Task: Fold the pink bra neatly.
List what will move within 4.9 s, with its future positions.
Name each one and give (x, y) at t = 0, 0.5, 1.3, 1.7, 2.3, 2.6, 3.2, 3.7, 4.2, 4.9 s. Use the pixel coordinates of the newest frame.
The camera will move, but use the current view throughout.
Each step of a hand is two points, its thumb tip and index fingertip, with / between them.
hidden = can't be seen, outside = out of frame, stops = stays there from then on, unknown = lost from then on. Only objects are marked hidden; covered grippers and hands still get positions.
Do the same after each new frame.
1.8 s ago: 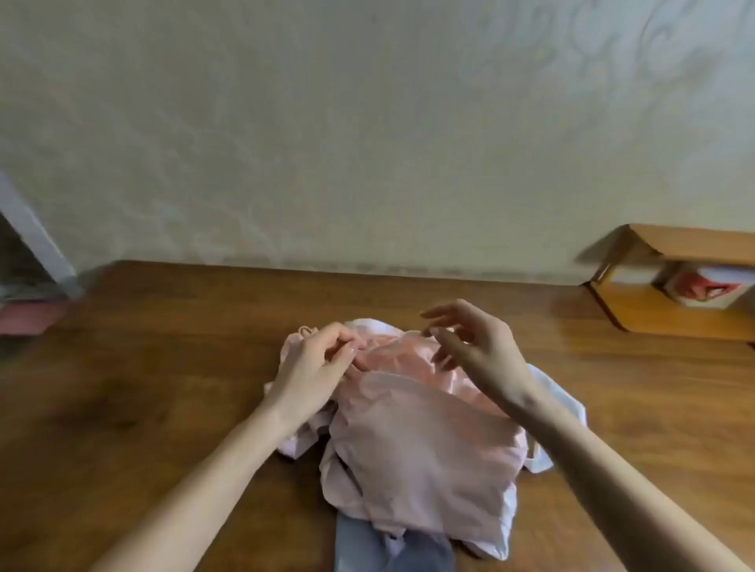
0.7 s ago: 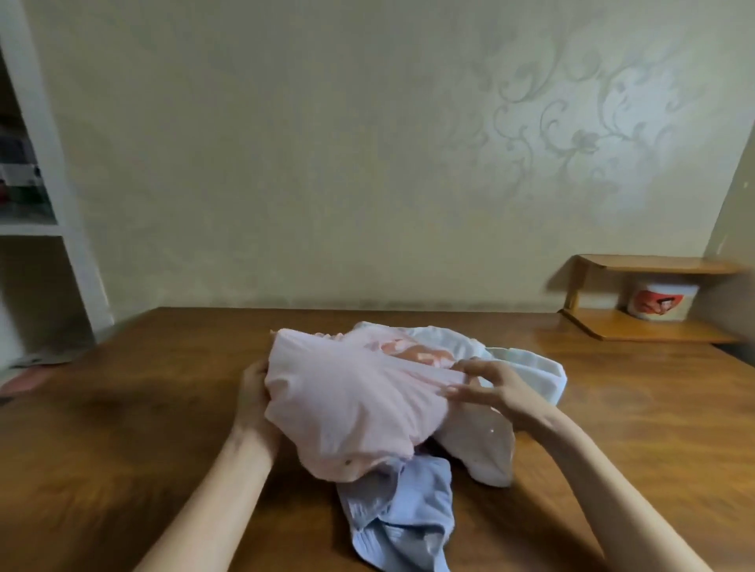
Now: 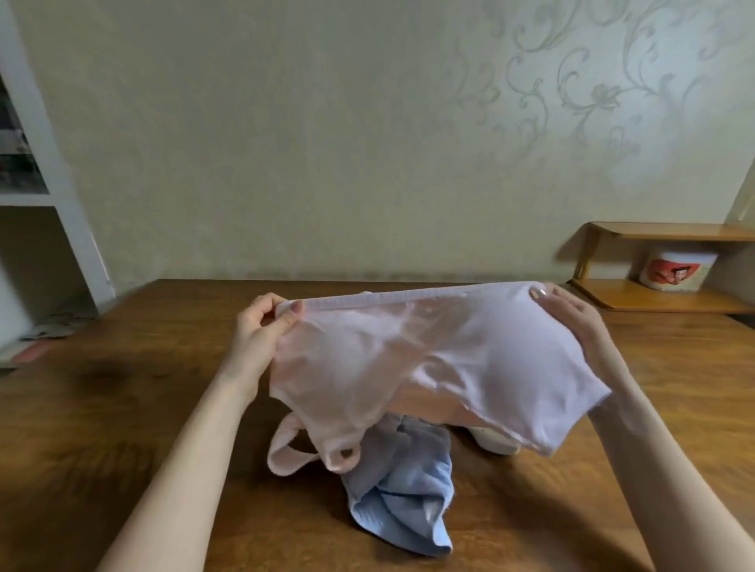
pink bra: (425, 360) (405, 305) (386, 427) (423, 236) (432, 518) (430, 523) (428, 513) (447, 493) (437, 483) (441, 493)
left hand: (301, 303)/(297, 323) (261, 268)/(258, 276) (447, 203)/(488, 169) (298, 318)/(285, 266) (307, 484)/(313, 473) (340, 429)/(313, 416) (329, 356)/(337, 316) (458, 480)/(476, 438) (483, 557)/(527, 481) (484, 561)/(531, 489)
right hand: (531, 296)/(530, 304) (580, 270)/(571, 272) (387, 277)/(395, 281) (483, 216)/(485, 215) (580, 432)/(589, 417) (383, 426)/(376, 416) (362, 416)/(370, 425) (462, 378)/(486, 373) (510, 366)/(518, 370) (530, 300)/(539, 313)

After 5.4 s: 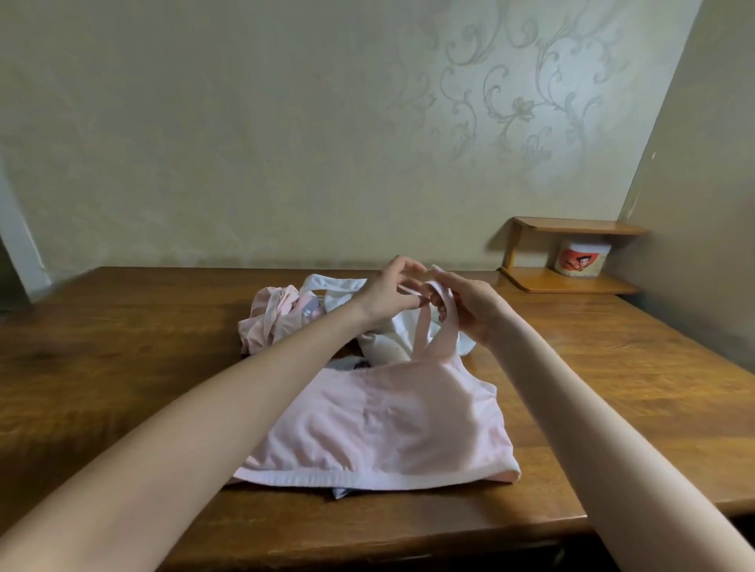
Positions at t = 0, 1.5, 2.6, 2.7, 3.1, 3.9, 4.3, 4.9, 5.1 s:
pink bra: (377, 425) (370, 425) (210, 346) (201, 338) (200, 338) (215, 317) (219, 316) (189, 283) (212, 291)
left hand: (419, 305)/(421, 279) (233, 462)/(263, 414) (163, 314)/(202, 309) (159, 327)/(190, 320) (170, 315)/(196, 301) (176, 327)/(208, 323) (176, 343)/(187, 335) (155, 272)/(139, 250) (205, 341)/(226, 315)
right hand: (428, 274)/(425, 292) (470, 391)/(475, 388) (249, 316)/(237, 287) (250, 310)/(240, 266) (271, 342)/(243, 291) (291, 329)/(297, 285) (320, 297)/(315, 292) (349, 295)/(341, 276) (288, 265)/(257, 299)

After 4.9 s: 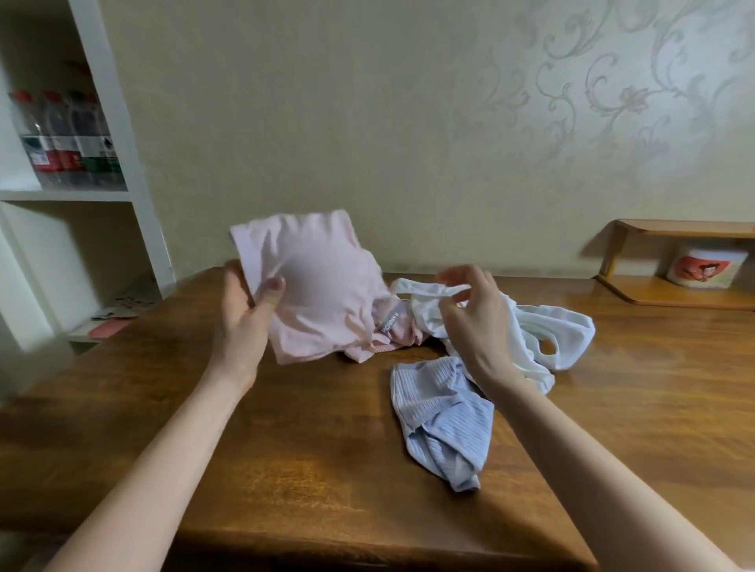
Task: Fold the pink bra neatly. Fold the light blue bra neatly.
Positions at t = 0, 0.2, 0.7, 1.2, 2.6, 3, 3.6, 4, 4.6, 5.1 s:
pink bra: (309, 283) (328, 291) (305, 364) (294, 327) (270, 372) (259, 359) stops
light blue bra: (557, 330) (557, 330) (557, 330) (557, 330) (557, 330) (557, 330) (557, 330) (557, 330) (529, 378) (569, 330)
blue striped underwear: (444, 419) (444, 419) (444, 419) (444, 419) (444, 419) (444, 419) (460, 408) (415, 294) (377, 295) (377, 295)
white bra: (517, 348) (517, 348) (517, 348) (517, 348) (517, 348) (517, 348) (498, 312) (514, 309) (495, 284) (487, 304)
left hand: (280, 273)/(267, 253) (316, 337)/(336, 314) (325, 385)/(310, 345) (231, 305)/(275, 304) (292, 297)/(267, 280) (346, 367)/(319, 312) (463, 429)/(467, 378) (412, 298)/(402, 265) (426, 263)/(431, 265) (408, 251)/(415, 270)
right hand: (447, 300)/(438, 280) (393, 269)/(359, 300) (344, 347)/(347, 320) (333, 329)/(330, 311) (321, 364)/(308, 346) (436, 316)/(422, 299) (517, 291)/(515, 296) (541, 278)/(529, 292) (482, 349)/(483, 307) (597, 251)/(603, 257)

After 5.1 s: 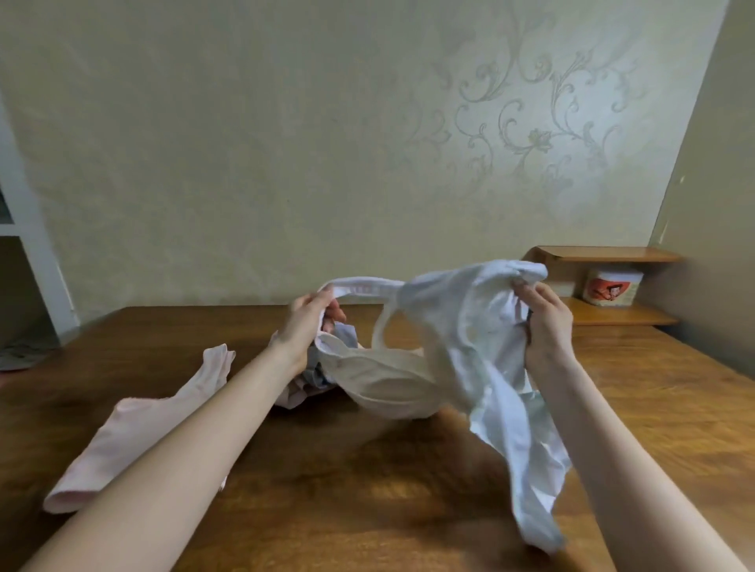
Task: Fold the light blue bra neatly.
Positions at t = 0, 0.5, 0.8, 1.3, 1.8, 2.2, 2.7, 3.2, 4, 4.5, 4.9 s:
light blue bra: (490, 366) (450, 359) (405, 373) (358, 384) (322, 341) (347, 309) (351, 464) (383, 512) (404, 462) (390, 472) (416, 487)
white bra: (377, 372) (407, 381) (407, 381) (407, 381) (407, 381) (387, 370) (378, 365) stops
left hand: (333, 289)/(340, 309) (361, 276)/(351, 290) (391, 278)/(406, 289) (328, 265)/(352, 259) (316, 215)/(331, 211) (253, 204)/(260, 193) (231, 400)/(230, 398) (299, 354)/(317, 356) (305, 467)/(309, 459) (275, 444)/(301, 427) (227, 520)/(268, 506)
right hand: (512, 284)/(516, 291) (503, 241)/(495, 241) (451, 252)/(438, 252) (459, 267)/(438, 227) (404, 281)/(397, 295) (402, 328)/(406, 339) (388, 382)/(379, 380) (288, 445)/(303, 357) (482, 409)/(494, 392) (493, 483)/(452, 411) (591, 512)/(580, 498)

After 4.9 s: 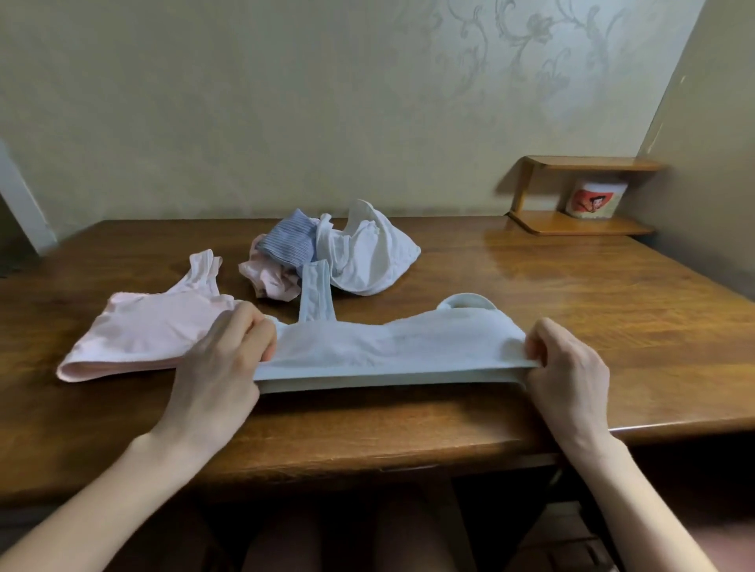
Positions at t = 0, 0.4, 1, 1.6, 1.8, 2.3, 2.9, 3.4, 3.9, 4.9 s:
light blue bra: (395, 350) (407, 365) (386, 357) (390, 356) (399, 367) (401, 369) (393, 366) (378, 173) (471, 357) (487, 363)
left hand: (229, 383)/(264, 367) (381, 363)/(382, 322) (499, 397)/(537, 381) (501, 386)/(531, 365) (363, 239)/(355, 237) (300, 350)/(293, 342) (293, 323)/(288, 320) (375, 121)/(382, 81) (484, 391)/(504, 366) (522, 396)/(512, 392)
right hand: (546, 372)/(537, 358) (507, 302)/(519, 292) (479, 257)/(470, 257) (420, 219)/(404, 219) (446, 239)/(429, 241) (471, 332)/(483, 331) (470, 334)/(487, 331) (424, 291)/(439, 220) (493, 288)/(480, 291) (567, 229)/(548, 218)

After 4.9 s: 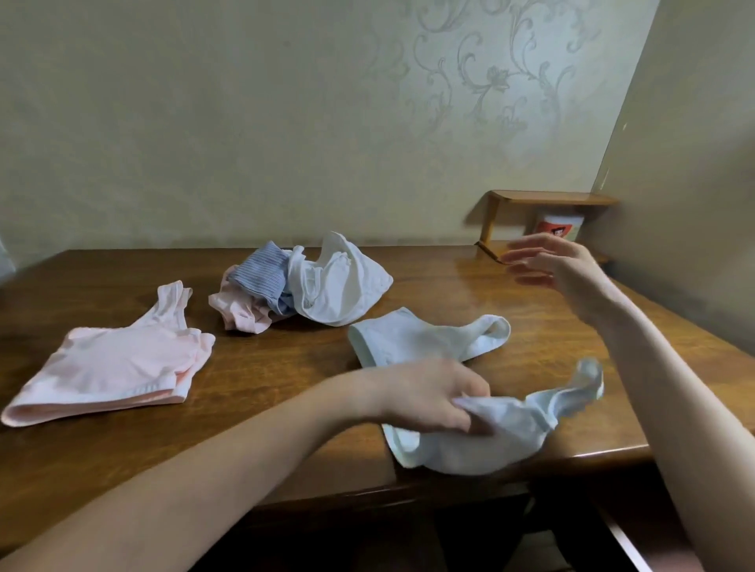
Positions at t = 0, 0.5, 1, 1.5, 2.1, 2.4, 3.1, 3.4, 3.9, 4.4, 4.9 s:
light blue bra: (448, 395) (414, 355) (419, 371) (416, 348) (367, 265) (348, 303) (339, 310) (345, 332) (340, 338) (343, 348) (346, 343)
left hand: (481, 428)/(474, 423) (388, 300)/(374, 315) (414, 352)/(415, 345) (392, 387)/(416, 338) (328, 260)/(351, 261) (309, 289)/(317, 278) (314, 296)/(322, 281) (292, 258)/(307, 256) (296, 222)/(294, 228) (282, 231)/(265, 236) (287, 227)/(283, 228)
right hand: (524, 262)/(506, 252) (463, 316)/(456, 317) (454, 334)/(448, 330) (451, 316)/(442, 314) (434, 247)/(388, 266) (370, 290)/(368, 275) (365, 292)/(351, 303) (366, 296)/(359, 299) (365, 295)/(354, 312) (362, 303)/(349, 311) (365, 299)/(351, 306)

